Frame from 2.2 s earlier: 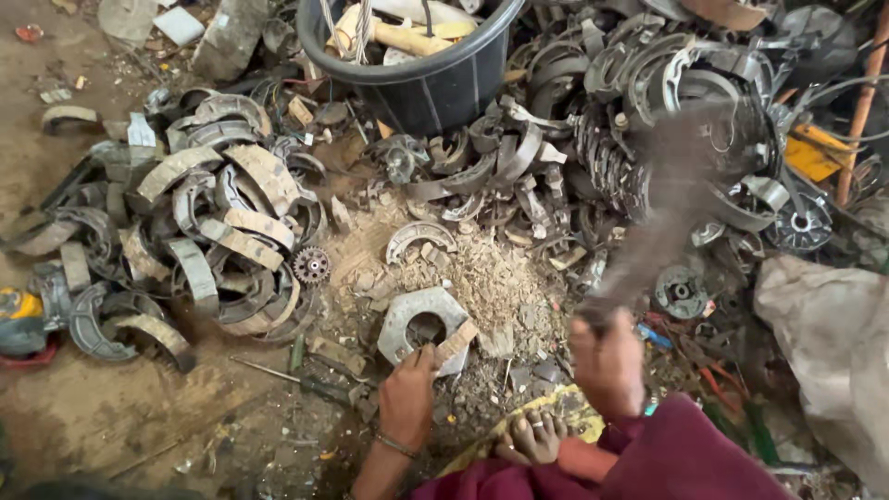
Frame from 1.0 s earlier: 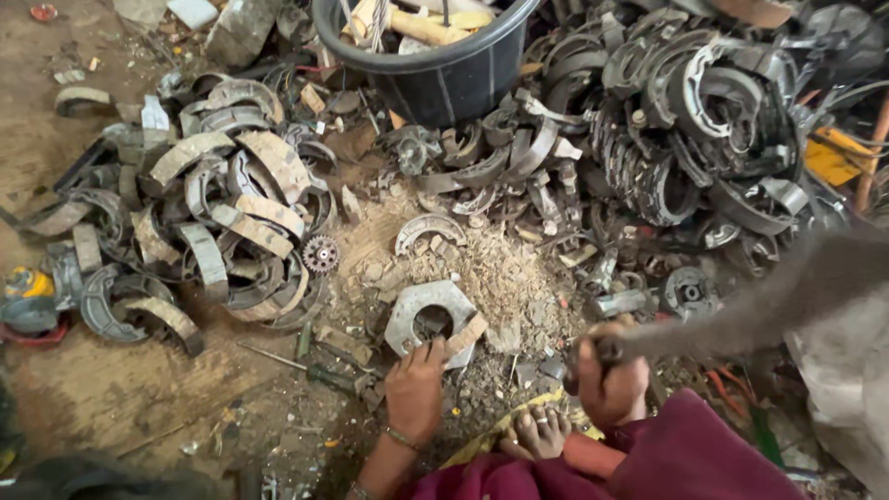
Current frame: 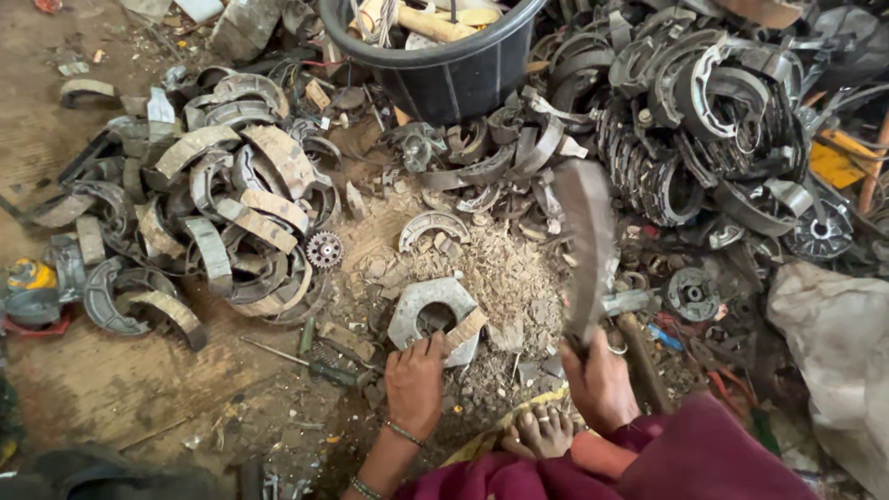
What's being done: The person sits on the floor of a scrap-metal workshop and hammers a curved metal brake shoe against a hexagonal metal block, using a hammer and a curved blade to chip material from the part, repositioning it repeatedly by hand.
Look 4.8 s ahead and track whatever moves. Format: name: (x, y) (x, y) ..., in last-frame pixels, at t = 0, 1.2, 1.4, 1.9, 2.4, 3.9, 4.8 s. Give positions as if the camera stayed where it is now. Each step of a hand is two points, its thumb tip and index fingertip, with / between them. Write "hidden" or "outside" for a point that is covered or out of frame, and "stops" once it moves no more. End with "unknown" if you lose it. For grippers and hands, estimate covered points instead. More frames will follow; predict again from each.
long curved blade with dark handle: (590, 271) (534, 299) (518, 316) (529, 308) (519, 324) (529, 307) (492, 330)
curved brake shoe with tan lining: (463, 331) (447, 316) (444, 319) (452, 337) (451, 334) (453, 340) (441, 341)
left hand: (433, 358)/(436, 334) (432, 348)/(419, 322) (427, 350)/(414, 318) (420, 354)/(424, 320) (417, 359)/(424, 321) (422, 352)/(425, 322) (425, 355)/(416, 335)
right hand: (561, 348)/(576, 342) (530, 359)/(544, 336) (523, 375)/(537, 352) (525, 370)/(540, 359) (513, 371)/(528, 359) (530, 374)/(543, 353) (513, 371)/(520, 378)

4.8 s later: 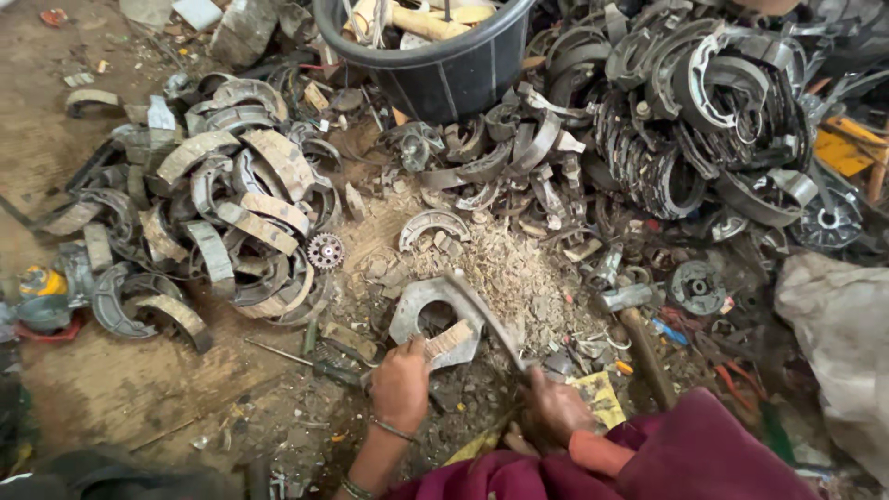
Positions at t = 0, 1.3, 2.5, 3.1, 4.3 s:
long curved blade with dark handle: (493, 328) (520, 333) stops
curved brake shoe with tan lining: (446, 340) (204, 212) stops
bare grey metal brake shoe: hidden hidden hidden (544, 225) (481, 334)
small dark metal piece: hidden (326, 286) (398, 328) (445, 326) hidden
left hand: (431, 355)/(421, 335) (349, 262)/(327, 245) (420, 312)/(404, 296) (460, 323)/(443, 302) (505, 378)/(476, 327)
right hand: (519, 369)/(526, 376) (552, 346)/(572, 327) (561, 192)/(523, 150) (556, 261)/(540, 252) (633, 347)/(659, 314)

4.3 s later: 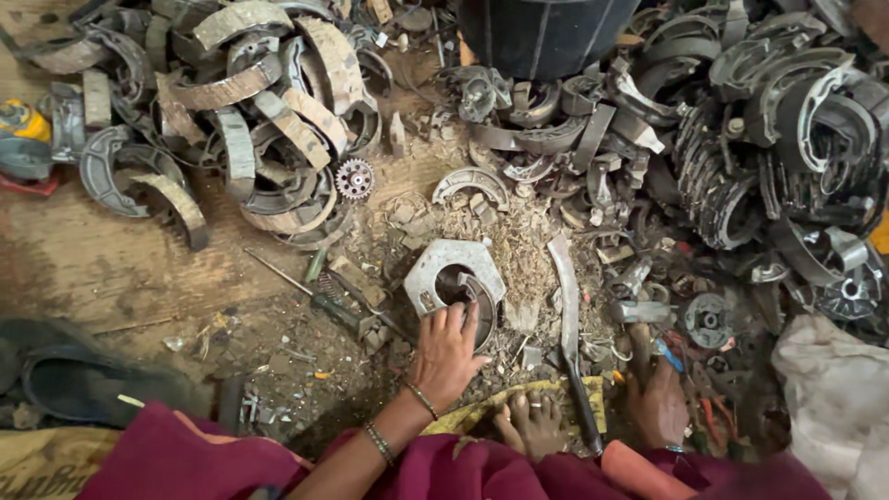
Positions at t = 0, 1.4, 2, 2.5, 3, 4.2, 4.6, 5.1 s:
steel hammer with wooden handle: (640, 340) (721, 334) (729, 319) (588, 302) (542, 317) (654, 337) (705, 304) (566, 313)
bare grey metal brake shoe: (482, 306) (489, 289) (490, 288) (492, 284) (491, 281) (490, 285) (484, 286) (488, 280)
left hand: (493, 355)/(479, 298) (470, 319)/(475, 298) (471, 320)/(474, 299) (473, 315)/(476, 300) (473, 318)/(477, 300) (472, 318)/(474, 300) (464, 317)/(472, 283) (469, 308)/(478, 281)
right hand: (622, 358)/(657, 333) (635, 348)/(626, 346) (655, 335)/(670, 300) (564, 332)/(581, 317) (541, 343)/(555, 322) (580, 312)/(576, 293) (656, 328)/(679, 306) (554, 343)/(573, 330)

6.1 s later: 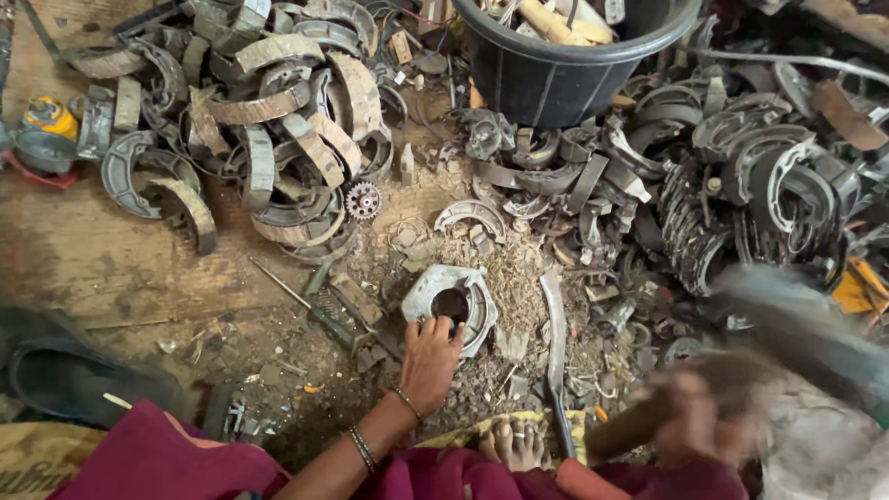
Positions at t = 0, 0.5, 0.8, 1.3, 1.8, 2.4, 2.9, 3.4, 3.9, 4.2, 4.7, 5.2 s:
steel hammer with wooden handle: (736, 368) (554, 354) (776, 413) (588, 331) (529, 355) (656, 392) (779, 415) (601, 341) (523, 356) (725, 366) (562, 349) (637, 400)
right hand: (686, 370)/(706, 348) (537, 382)/(558, 367) (671, 413)/(684, 418) (571, 369)/(585, 353) (525, 380)/(543, 361) (576, 368)/(584, 345) (758, 394)/(770, 373) (580, 374)/(596, 363) (537, 382)/(550, 371) (665, 374)/(682, 353) (542, 379)/(563, 367) (558, 384)/(575, 363)

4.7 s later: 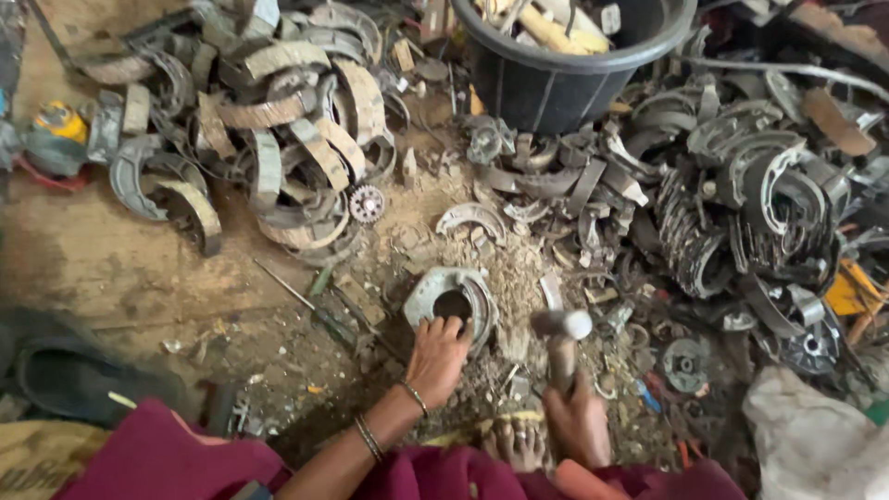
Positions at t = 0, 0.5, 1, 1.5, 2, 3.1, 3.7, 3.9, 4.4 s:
steel hammer with wooden handle: (561, 353) (635, 403) (770, 440) (586, 356) (563, 368) (527, 387) stops
bare grey metal brake shoe: (481, 308) (477, 313) (476, 310) (484, 320) (491, 323) (482, 311) (472, 340) (474, 327) (470, 332)
small dark metal piece: hidden hidden hidden hidden hidden (454, 322) (445, 340) (449, 300) (451, 300)
left hand: (460, 345)/(476, 313) (457, 347)/(470, 324) (462, 341)/(473, 317) (462, 352)/(477, 320) (462, 324)/(467, 313) (477, 324)/(467, 307) (461, 294)/(450, 322) (463, 290)/(457, 292) (472, 305)/(453, 283)
right hand: (541, 383)/(562, 371) (558, 387)/(574, 366) (704, 419)/(729, 388) (565, 397)/(580, 385) (546, 400)/(562, 382) (511, 403)/(523, 389) stops

